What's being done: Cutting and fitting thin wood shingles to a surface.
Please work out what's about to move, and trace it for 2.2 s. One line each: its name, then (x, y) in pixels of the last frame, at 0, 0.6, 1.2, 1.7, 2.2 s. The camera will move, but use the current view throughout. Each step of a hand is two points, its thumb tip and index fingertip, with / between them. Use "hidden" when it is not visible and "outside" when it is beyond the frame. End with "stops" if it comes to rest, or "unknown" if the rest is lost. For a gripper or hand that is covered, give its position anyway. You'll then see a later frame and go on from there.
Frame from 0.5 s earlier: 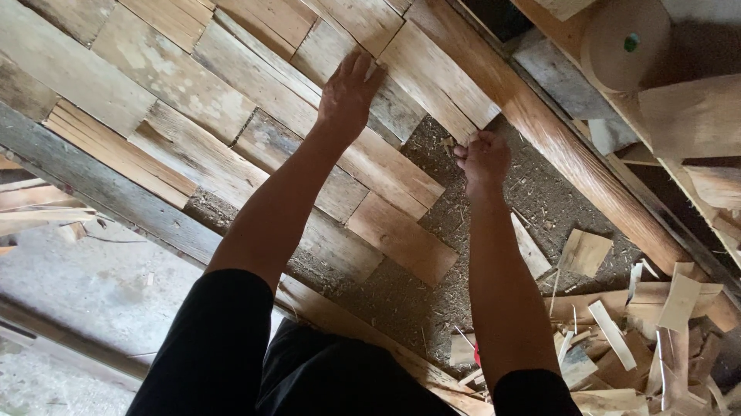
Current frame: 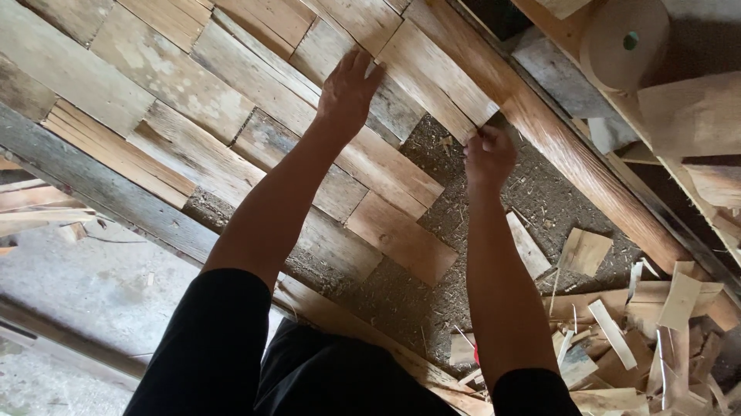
pale rectangular wood shingle: (438, 79) (443, 85) (460, 218) (387, 237) (369, 287)
red utility knife: (476, 355) (476, 355) (476, 355) (464, 367) (470, 343)
left hand: (367, 79)/(382, 62) (356, 84)/(377, 60) (423, 218)/(422, 202) (363, 280)/(369, 255) (344, 321)/(349, 300)
right hand: (472, 131)/(477, 129) (482, 143)/(476, 146) (447, 271)/(440, 273) (452, 317)/(488, 320) (469, 296)/(484, 290)

